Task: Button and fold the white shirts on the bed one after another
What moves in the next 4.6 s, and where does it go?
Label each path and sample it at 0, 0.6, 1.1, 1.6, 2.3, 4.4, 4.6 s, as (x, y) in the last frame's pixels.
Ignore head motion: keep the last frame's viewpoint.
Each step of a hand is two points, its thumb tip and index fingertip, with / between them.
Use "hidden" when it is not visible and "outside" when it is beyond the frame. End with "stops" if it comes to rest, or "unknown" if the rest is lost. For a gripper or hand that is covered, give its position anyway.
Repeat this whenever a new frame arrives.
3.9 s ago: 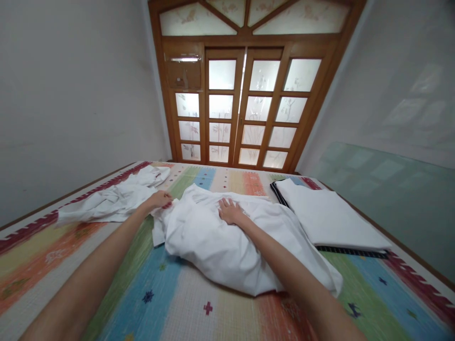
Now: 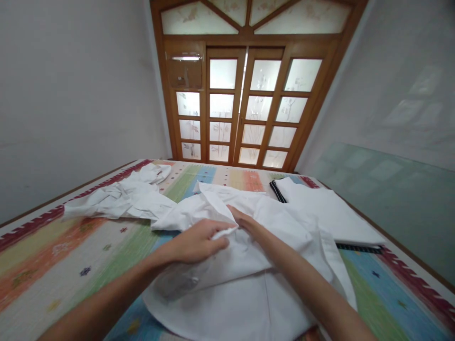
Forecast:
white long-sleeved button shirt: (245, 256) (247, 256) (245, 251) (243, 250) (240, 242) (238, 241) (235, 239)
left hand: (231, 242)/(242, 239) (188, 211)/(184, 203) (157, 185)/(156, 192) (166, 223)/(169, 212) (151, 177)/(142, 180) (160, 184)/(162, 181) (182, 194)/(183, 188)
right hand: (213, 209)/(210, 207) (226, 201)/(223, 204) (235, 203)/(233, 208) (220, 198)/(221, 194) (223, 191)/(222, 190) unknown

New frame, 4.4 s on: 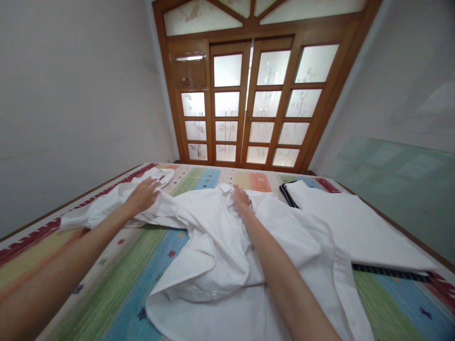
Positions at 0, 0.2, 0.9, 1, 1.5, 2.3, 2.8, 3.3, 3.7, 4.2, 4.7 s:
white long-sleeved button shirt: (243, 256) (240, 253) (245, 252) (247, 253) (242, 269) (233, 234) (234, 232) (231, 244) (234, 250) (232, 259) (229, 265)
left hand: (158, 193)/(161, 188) (182, 202)/(184, 195) (181, 208)/(184, 201) (184, 214)/(185, 209) (158, 309)/(172, 295) (169, 279)/(175, 264) (152, 261)/(155, 243) (153, 304)/(174, 260) (170, 282)/(177, 229) (127, 319)/(150, 282) (113, 297)/(124, 290)

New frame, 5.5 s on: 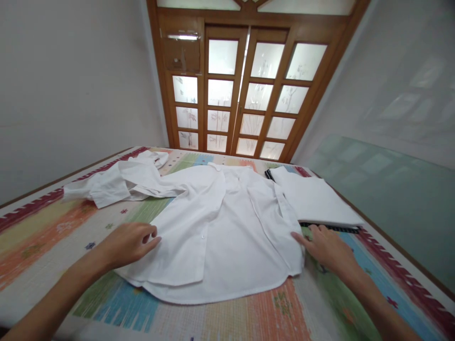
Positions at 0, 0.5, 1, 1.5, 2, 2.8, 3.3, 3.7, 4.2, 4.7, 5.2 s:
white long-sleeved button shirt: (222, 225) (224, 226) (227, 226) (227, 226) (216, 229) (208, 222) stops
left hand: (160, 239)/(152, 245) (221, 214)/(222, 208) (222, 210)/(221, 214) (221, 216)/(221, 219) (240, 181)/(234, 182) (207, 183)/(208, 182) (204, 183)/(206, 180) (202, 183)/(194, 182) (200, 179)/(191, 183) (170, 181)/(171, 180) (164, 178)/(170, 175)
right hand: (295, 235)/(306, 240) (286, 228)/(293, 226) (286, 223)/(295, 229) (287, 222)/(290, 230) (231, 215)/(237, 218) (263, 300)/(266, 291) (243, 190)/(244, 192) (242, 175)/(243, 176) (247, 160)/(250, 163) (250, 184)/(247, 176) (246, 181)/(247, 178)

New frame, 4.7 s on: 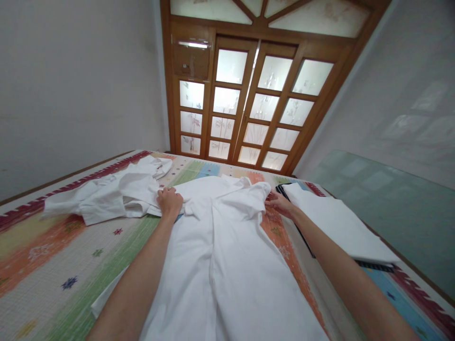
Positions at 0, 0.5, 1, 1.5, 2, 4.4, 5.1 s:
white long-sleeved button shirt: (215, 249) (214, 249) (218, 249) (219, 249) (217, 249) (216, 240) (221, 242)
left hand: (175, 194)/(175, 192) (169, 190)/(175, 186) (168, 189)/(170, 187) (228, 207)/(230, 198) (220, 208)/(226, 204) (202, 194)/(200, 198) (194, 188)/(193, 191)
right hand: (267, 204)/(262, 193) (261, 199)/(261, 196) (285, 186)/(287, 191) (261, 194)/(261, 196) (270, 203)/(267, 204) unknown

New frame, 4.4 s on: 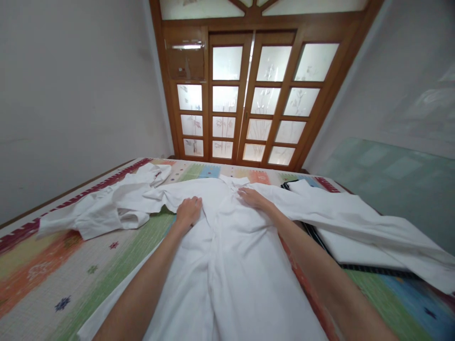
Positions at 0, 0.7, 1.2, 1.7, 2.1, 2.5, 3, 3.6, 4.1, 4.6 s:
white long-sleeved button shirt: (217, 248) (219, 253) (219, 261) (225, 275) (231, 280) (237, 293) (235, 290) (238, 301) (233, 272) (232, 262)
left hand: (200, 199)/(198, 204) (191, 194)/(192, 196) (171, 218)/(170, 223) (164, 244)/(165, 239) (151, 254)/(153, 253) (173, 303)/(168, 290) outside (234, 308)/(225, 326) (220, 218)/(215, 218) (211, 210)/(209, 203)

